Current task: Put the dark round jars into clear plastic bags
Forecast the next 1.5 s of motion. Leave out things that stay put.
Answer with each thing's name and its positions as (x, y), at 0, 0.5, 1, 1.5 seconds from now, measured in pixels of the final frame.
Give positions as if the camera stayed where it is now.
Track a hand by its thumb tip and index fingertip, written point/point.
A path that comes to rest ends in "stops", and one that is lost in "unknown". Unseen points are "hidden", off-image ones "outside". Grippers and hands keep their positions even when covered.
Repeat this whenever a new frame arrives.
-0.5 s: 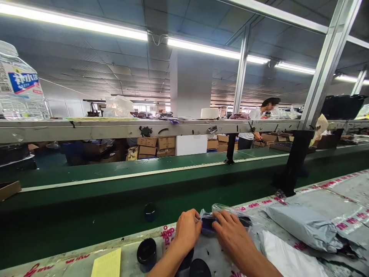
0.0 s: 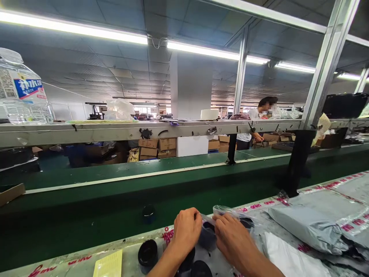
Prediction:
left hand: (196, 215)/(200, 222) (195, 223)/(198, 228) (153, 210)/(151, 202) (145, 215)/(146, 202)
right hand: (221, 233)/(216, 234) (210, 231)/(206, 226) (210, 215)/(208, 222) (209, 226)/(204, 217)

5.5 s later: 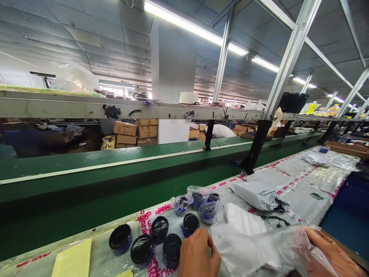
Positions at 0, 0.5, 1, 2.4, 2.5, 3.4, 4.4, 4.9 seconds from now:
dark round jar: (172, 249) (172, 249) (172, 249) (172, 249) (172, 249) (172, 249) (175, 260) (175, 259)
clear plastic bag: (259, 250) (204, 253) (169, 258) (164, 253) (164, 242) (175, 231) (176, 240) (176, 246)
left hand: (207, 249)/(213, 250) (163, 248)/(169, 256) (174, 270)/(165, 262) (151, 240)/(155, 243) (150, 239)/(155, 240) (152, 255)/(161, 252) (158, 266)/(163, 266) unknown

